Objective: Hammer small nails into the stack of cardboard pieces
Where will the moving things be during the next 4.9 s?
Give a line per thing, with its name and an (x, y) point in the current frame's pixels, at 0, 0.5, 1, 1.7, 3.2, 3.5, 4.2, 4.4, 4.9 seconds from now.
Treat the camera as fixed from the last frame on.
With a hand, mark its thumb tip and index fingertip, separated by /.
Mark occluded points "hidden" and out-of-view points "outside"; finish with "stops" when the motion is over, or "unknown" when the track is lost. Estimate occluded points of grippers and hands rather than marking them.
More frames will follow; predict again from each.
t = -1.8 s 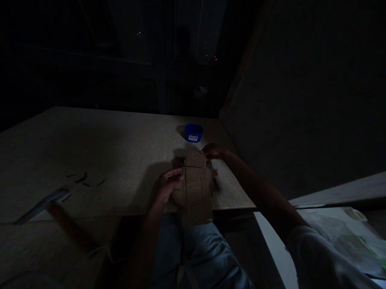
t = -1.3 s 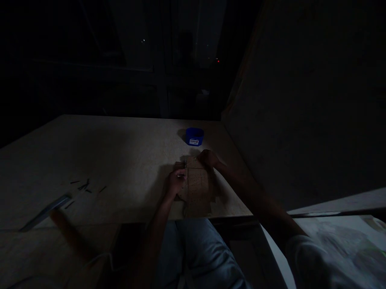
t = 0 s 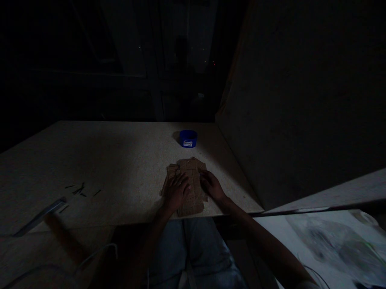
wooden-handled hammer: (60, 230) (60, 230) (60, 230) (52, 251) (218, 192) (218, 193) (219, 192) (220, 192) (218, 188)
small dark nail: (96, 193) (96, 193) (96, 193) (96, 193) (96, 193) (99, 195) (149, 179) (163, 175) (192, 165)
left hand: (189, 186)/(191, 179) (191, 188)/(191, 178) (182, 185)/(186, 180) (71, 231)/(58, 240) (99, 197)/(94, 193) (99, 198)/(97, 194) unknown
right hand: (202, 178)/(199, 170) (202, 186)/(196, 180) (202, 181)/(198, 175) (197, 189)/(195, 185) (212, 173)/(209, 175) (214, 177)/(210, 178) (215, 178)/(215, 178) (215, 176)/(213, 177) (208, 180)/(210, 180)

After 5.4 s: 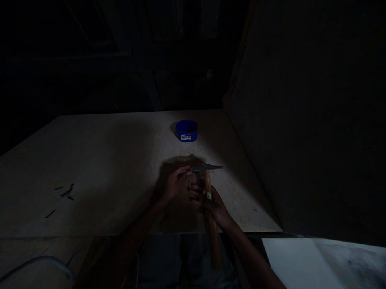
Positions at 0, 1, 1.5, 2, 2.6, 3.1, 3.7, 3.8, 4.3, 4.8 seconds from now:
wooden-handled hammer: (211, 212) (209, 214) (210, 215) (225, 209) (214, 205) (216, 204) (213, 204) (217, 206) (218, 204) (216, 203)
right hand: (200, 198)/(204, 193) (200, 198)/(204, 194) (199, 198)/(204, 193) (209, 192)/(207, 189) (200, 193)/(199, 191) (202, 191)/(200, 190) (200, 194)/(199, 195) (200, 192)/(199, 194) stops

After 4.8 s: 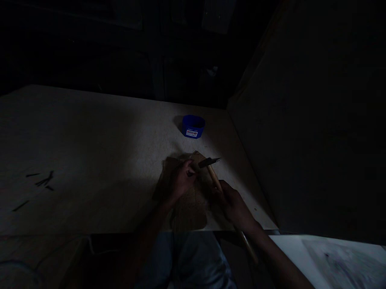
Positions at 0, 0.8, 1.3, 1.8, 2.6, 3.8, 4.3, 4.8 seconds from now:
wooden-handled hammer: (226, 202) (225, 209) stops
small dark nail: (20, 206) (20, 206) (20, 206) (63, 193) (133, 173) (192, 168) (197, 170) (197, 172)
left hand: (195, 175)/(193, 161) (184, 168)/(185, 159) (70, 192)/(66, 185) unknown
right hand: (213, 190)/(209, 191) (220, 185)/(217, 185) (221, 190)/(224, 197) (219, 193)/(222, 197) (220, 191)/(219, 188) stops

